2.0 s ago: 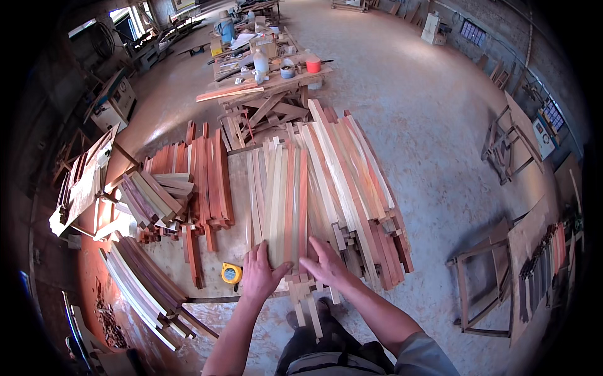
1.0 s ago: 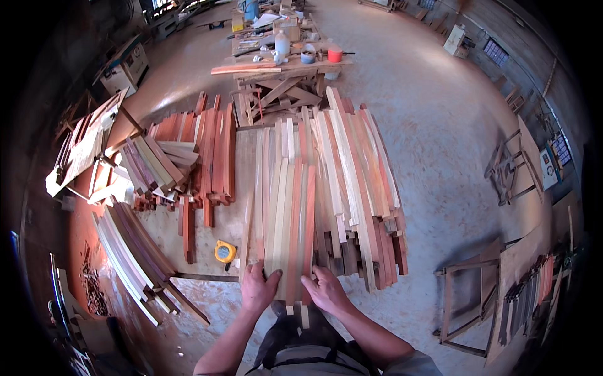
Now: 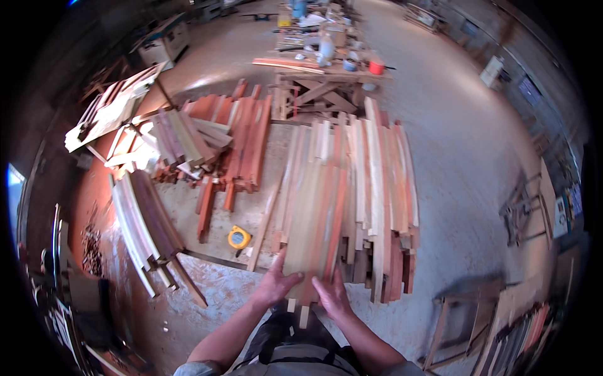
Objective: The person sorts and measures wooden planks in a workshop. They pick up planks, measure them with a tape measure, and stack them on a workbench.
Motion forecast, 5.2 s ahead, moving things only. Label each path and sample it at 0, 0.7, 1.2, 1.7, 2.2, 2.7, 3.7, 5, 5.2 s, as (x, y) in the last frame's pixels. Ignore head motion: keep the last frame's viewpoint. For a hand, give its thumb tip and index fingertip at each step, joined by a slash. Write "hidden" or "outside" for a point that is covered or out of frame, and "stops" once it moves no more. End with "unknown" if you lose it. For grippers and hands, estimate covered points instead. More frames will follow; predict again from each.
bundle of pale and reddish planks: (314, 230) (312, 227) (166, 208) (130, 218) (134, 215) (138, 216) (133, 209) hidden hidden
left hand: (303, 275)/(291, 247) (309, 283)/(287, 250) (190, 282)/(164, 257) (139, 249)/(132, 238) (145, 253)/(134, 245) (148, 248)/(129, 238) (138, 241)/(131, 232) unknown
right hand: (313, 279)/(327, 262) (326, 277)/(334, 257) (195, 275)/(198, 241) (149, 242)/(153, 226) (152, 236)/(159, 221) (160, 237)/(170, 216) (138, 252)/(140, 234) (293, 318)/(297, 310) (304, 322)/(308, 315)

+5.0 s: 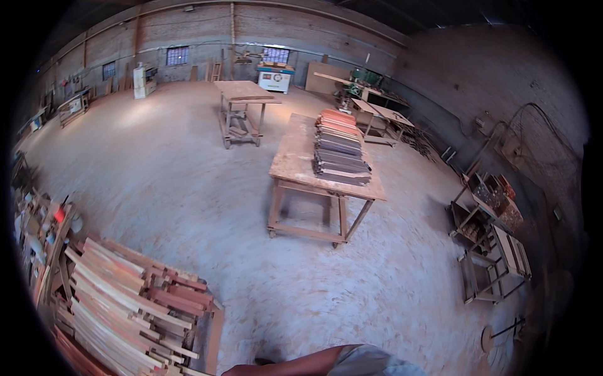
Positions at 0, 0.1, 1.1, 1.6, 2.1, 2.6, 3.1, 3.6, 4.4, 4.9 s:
long pale plank: (115, 287) (115, 287) (115, 287) (115, 287) (121, 286) (128, 290) (113, 313) hidden hidden hidden
long reddish plank: hidden hidden (119, 286) (119, 286) (120, 282) (126, 285) (111, 309) hidden hidden hidden
right hand: outside outside/(229, 372) (210, 374)/(202, 367) (157, 316)/(150, 294) (160, 311)/(163, 295) (165, 311)/(159, 286) (190, 348)/(188, 336) outside outside outside

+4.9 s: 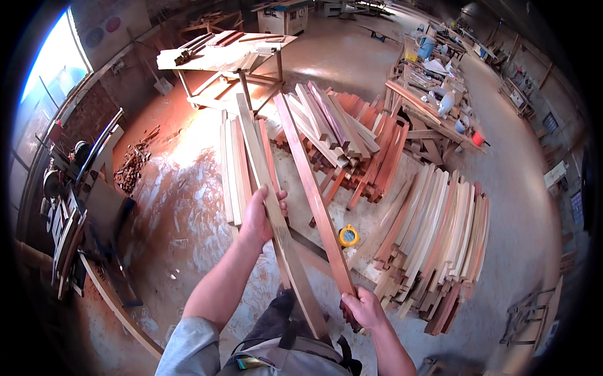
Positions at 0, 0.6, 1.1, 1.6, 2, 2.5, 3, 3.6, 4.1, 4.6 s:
long pale plank: (272, 209) (232, 206) (217, 210) (224, 212) (251, 175) (343, 190) (362, 208) (379, 224) (375, 231) (379, 229)
long reddish plank: (318, 207) (287, 196) (259, 188) (259, 202) (264, 218) (257, 198) (265, 189) (363, 216) (367, 221) (368, 218)
left hand: (264, 189)/(279, 192) (220, 177)/(232, 176) (206, 184)/(216, 183) (212, 179)/(223, 178) (258, 181)/(263, 181) (276, 261)/(268, 250) (280, 264)/(283, 268) (348, 264)/(346, 272) (353, 262)/(355, 265) (349, 263)/(359, 266)
right hand: (344, 296)/(342, 299) (310, 276)/(311, 277) (277, 261)/(279, 255) (282, 265)/(282, 260) (289, 280)/(300, 260) (342, 280)/(342, 286) (354, 275)/(347, 277) (370, 266)/(361, 272) (366, 272)/(365, 272) (370, 275)/(364, 270)

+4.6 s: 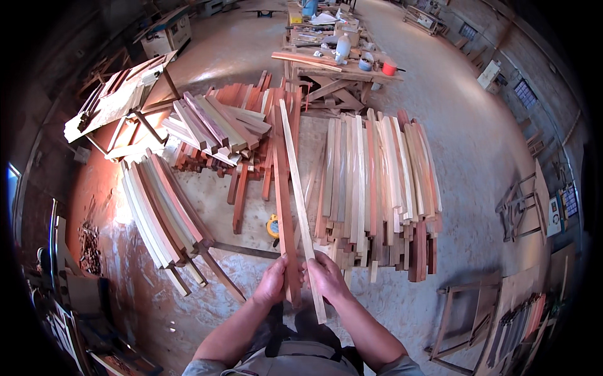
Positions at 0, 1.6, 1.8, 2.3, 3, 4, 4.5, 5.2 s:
yellow tape measure: (273, 226) (274, 221) (273, 221) (285, 283) hidden (310, 292) (301, 334) (334, 313)
long pale plank: (301, 209) (335, 184) stops
long reddish plank: (283, 204) (261, 189) (257, 190) (267, 194) (207, 155) (272, 183) (249, 171) (263, 182)
left hand: (285, 256)/(298, 254) (265, 282)/(270, 270) (262, 280)/(266, 270) (274, 280)/(271, 271) (218, 244)/(215, 233) (261, 271)/(276, 277) (255, 236)/(277, 232) (262, 236)/(281, 234)
right hand: (309, 260)/(302, 257) (271, 238)/(270, 223) (271, 234)/(270, 220) (275, 296)/(283, 266) (380, 338)/(378, 342) (303, 260)/(297, 268) (290, 306)/(284, 315) (332, 287)/(325, 293)

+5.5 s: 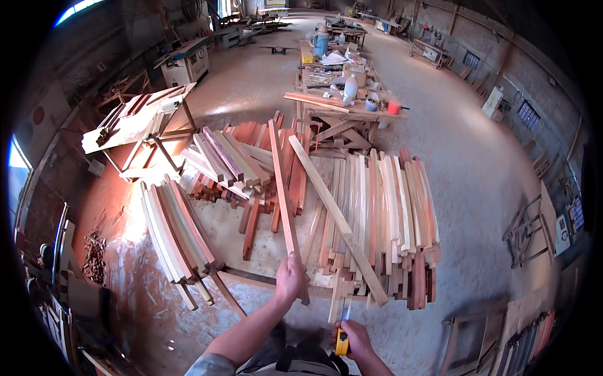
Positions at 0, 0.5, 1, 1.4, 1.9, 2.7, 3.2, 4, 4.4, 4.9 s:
yellow tape measure: (342, 342) (357, 350) (385, 341) (379, 322) (337, 341) (308, 315) (282, 322) (278, 262) stops
long pale plank: (337, 216) (337, 216) (337, 216) (336, 219) (317, 225) (297, 206) stops
long reddish plank: (285, 207) (295, 194) (294, 200) stops
left hand: (294, 253)/(301, 263) (305, 227)/(308, 235) (320, 272)/(315, 265) (360, 287)/(355, 277) (340, 294)/(335, 287) (309, 278)/(312, 279) (280, 303)/(296, 309) (261, 266)/(254, 248) (344, 255)/(342, 241) (392, 236)/(380, 229)
right hand: (343, 322)/(337, 326) (361, 331)/(352, 334) (392, 322)/(386, 321) (385, 301)/(378, 299) (337, 320)/(339, 312) (308, 294)/(320, 280) (291, 309)/(297, 298) (390, 249)/(403, 238) (403, 250)/(402, 244) (409, 264)/(402, 260)

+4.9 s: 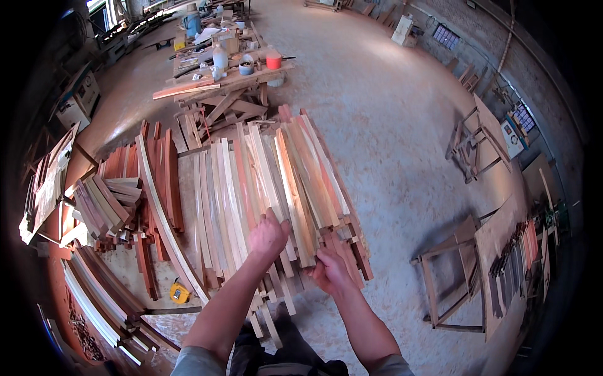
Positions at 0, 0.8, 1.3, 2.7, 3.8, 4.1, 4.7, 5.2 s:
pair of short pale planks: (269, 179) (286, 217) (282, 219) (242, 222) (242, 230) (243, 234) (243, 231) (243, 236)
short orange-tan plank: (295, 197) (300, 217) (298, 219) (297, 192) stops
left hand: (285, 224)/(270, 218) (290, 265)/(281, 254) (289, 266)/(279, 253) (247, 282)/(240, 268) (247, 283)/(242, 269) (254, 283)/(247, 270) (246, 285)/(241, 268) (248, 290)/(243, 272)
right hand: (318, 250)/(309, 247) (313, 275)/(297, 274) (311, 275)/(299, 276) (309, 209)/(334, 186) (321, 232)/(336, 208) (315, 231)/(338, 203) (344, 234)/(347, 235) (341, 232)/(344, 234)

